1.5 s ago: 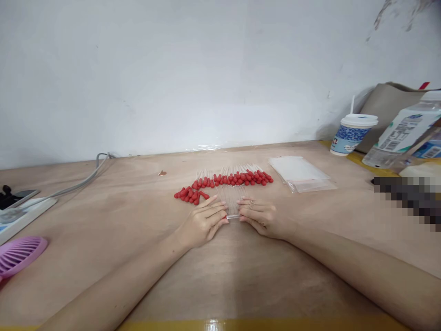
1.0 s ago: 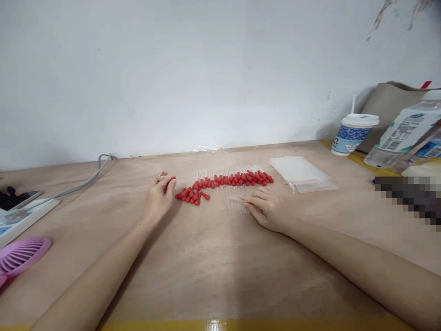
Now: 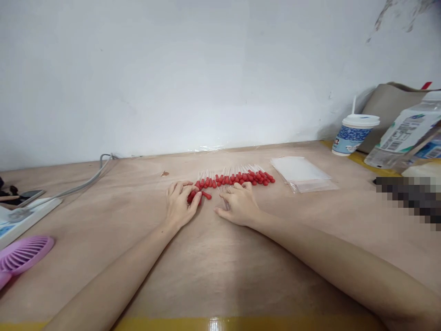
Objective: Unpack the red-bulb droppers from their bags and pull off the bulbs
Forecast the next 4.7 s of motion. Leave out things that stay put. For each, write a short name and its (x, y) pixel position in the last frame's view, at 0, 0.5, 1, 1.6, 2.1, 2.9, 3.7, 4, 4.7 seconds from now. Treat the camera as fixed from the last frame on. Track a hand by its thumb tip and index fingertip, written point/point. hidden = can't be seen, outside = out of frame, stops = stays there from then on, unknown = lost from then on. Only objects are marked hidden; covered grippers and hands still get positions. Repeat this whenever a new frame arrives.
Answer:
red rubber bulb: hidden (198, 183) (201, 183) (227, 212) (232, 213) (231, 218) (229, 219) (229, 221) (233, 215)
clear glass dropper tube: hidden hidden hidden (240, 211) (238, 213) (237, 218) (238, 220) (238, 221) (237, 213)
left hand: (200, 193)/(199, 191) (207, 183)/(202, 183) (208, 180)/(204, 182) (221, 214)/(223, 212) (236, 216)/(239, 209) (233, 221)/(236, 218) (231, 223)/(234, 221) (230, 224)/(232, 222) (234, 218)/(239, 212)
right hand: (216, 209)/(224, 203) (232, 191)/(233, 193) (255, 194)/(252, 194) (247, 214)/(239, 207) (243, 215)/(238, 211) (243, 221)/(241, 221) (246, 224)/(241, 221) (247, 225)/(242, 221) (242, 216)/(235, 216)

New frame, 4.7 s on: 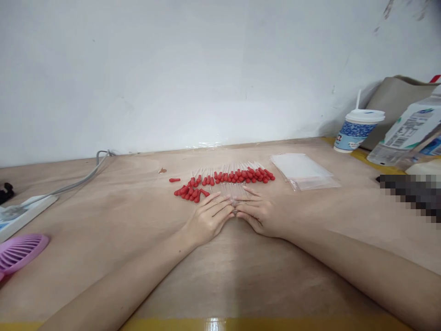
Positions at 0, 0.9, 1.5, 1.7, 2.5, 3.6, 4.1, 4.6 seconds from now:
red rubber bulb: (231, 213) (210, 201) (171, 185) (163, 185) (170, 186) hidden hidden hidden
clear glass dropper tube: (236, 211) (242, 201) (218, 192) (214, 196) hidden hidden hidden hidden
red rubber bulb: hidden hidden hidden hidden hidden (191, 179) (222, 208) (225, 210)
left hand: (232, 216)/(237, 210) (207, 201)/(210, 198) (183, 182)/(181, 184) (172, 179)/(173, 181) (180, 183)/(180, 183) (188, 176)/(186, 184) (216, 211)/(218, 207) (229, 215)/(232, 204)
right hand: (240, 214)/(233, 214) (253, 205)/(248, 202) (223, 196)/(220, 196) (214, 201)/(215, 197) (211, 205)/(217, 197) (253, 194)/(253, 196) (246, 212)/(238, 198) (241, 207)/(239, 208)

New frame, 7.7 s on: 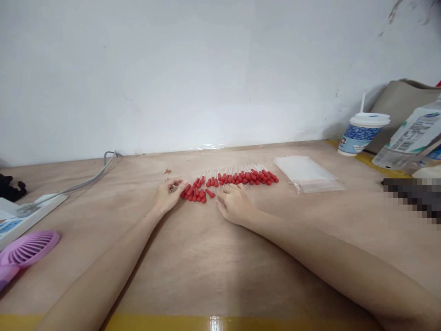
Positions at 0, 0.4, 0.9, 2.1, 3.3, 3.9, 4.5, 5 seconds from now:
red rubber bulb: hidden (196, 183) (197, 180) (233, 212) (201, 194) (178, 188) hidden hidden
clear glass dropper tube: hidden hidden hidden (238, 211) (250, 193) (233, 190) hidden hidden
left hand: (186, 183)/(184, 185) (190, 182)/(186, 184) (206, 180)/(198, 182) (234, 216)/(239, 207) (197, 193)/(200, 189) (185, 184)/(184, 186) (211, 199)/(209, 190) (192, 190)/(192, 189)
right hand: (218, 201)/(219, 200) (211, 212)/(219, 197) (251, 200)/(251, 191) (242, 214)/(237, 211) (261, 196)/(257, 193) (236, 188)/(233, 189) (220, 210)/(227, 194) (246, 214)/(248, 202)

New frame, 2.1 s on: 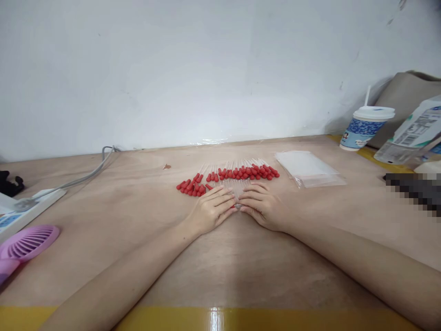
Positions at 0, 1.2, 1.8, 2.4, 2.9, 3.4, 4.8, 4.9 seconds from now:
red rubber bulb: (233, 207) (200, 189) (177, 183) hidden hidden hidden hidden hidden
clear glass dropper tube: (238, 206) (251, 188) (233, 185) hidden hidden hidden hidden hidden
red rubber bulb: hidden hidden hidden hidden hidden (193, 177) (229, 201) (230, 201)
glass dropper with red bulb: hidden hidden hidden hidden (190, 164) (201, 162) (207, 163) (207, 163)
left hand: (234, 211)/(240, 202) (197, 188)/(199, 184) (184, 179)/(184, 181) (211, 193)/(209, 185) (191, 185)/(192, 184) (199, 176)/(193, 178) (231, 205)/(235, 194) (231, 205)/(236, 197)
right hand: (243, 208)/(237, 206) (262, 191)/(257, 188) (236, 183)/(233, 183) (220, 204)/(227, 188) (247, 209)/(248, 197) (253, 205)/(255, 195) (242, 202)/(236, 199) (240, 203)/(235, 199)

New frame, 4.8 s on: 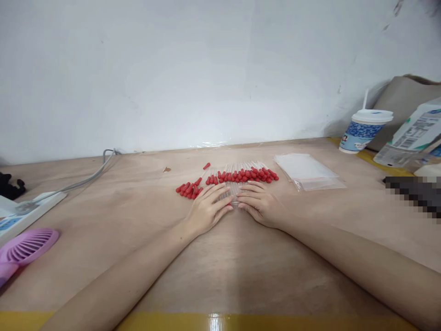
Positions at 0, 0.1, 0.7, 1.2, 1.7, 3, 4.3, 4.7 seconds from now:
red rubber bulb: (229, 204) (229, 204) (230, 209) (226, 212) (178, 173) (174, 185) (174, 184) hidden
clear glass dropper tube: (235, 203) (235, 204) (235, 208) (235, 211) (237, 187) (246, 199) hidden hidden
left hand: (230, 209)/(235, 198) (230, 208)/(235, 200) (230, 213)/(235, 208) (223, 213)/(229, 210) (182, 176)/(182, 171) (182, 180)/(180, 180) (179, 182)/(176, 181) unknown
right hand: (241, 205)/(235, 202) (240, 206)/(235, 202) (240, 212)/(237, 212) (249, 210)/(244, 211) (243, 191)/(235, 188) (247, 201)/(247, 198) (255, 198)/(256, 197) (256, 199)/(255, 197)

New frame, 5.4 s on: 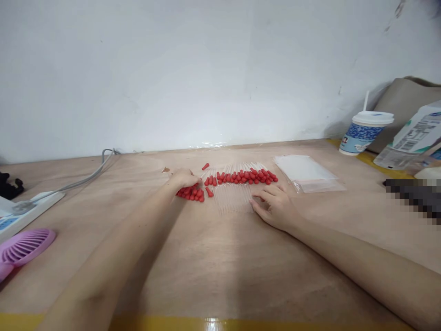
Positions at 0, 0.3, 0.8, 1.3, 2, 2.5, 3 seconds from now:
red rubber bulb: (199, 179) (200, 177) (224, 206) (231, 212) (229, 215) (214, 200) (174, 180)
clear glass dropper tube: hidden hidden (236, 206) (236, 211) (236, 214) (254, 193) (254, 191)
left hand: (201, 181)/(195, 182) (206, 178)/(202, 179) (227, 209)/(225, 205) (232, 213)/(237, 208) (231, 217)/(235, 214) (215, 203)/(218, 199) (178, 181)/(174, 177)
right hand: (254, 200)/(254, 199) (254, 199)/(252, 190) (244, 208)/(238, 204) (240, 213)/(234, 208) (244, 216)/(240, 217) (264, 198)/(259, 196) (261, 195)/(258, 195)

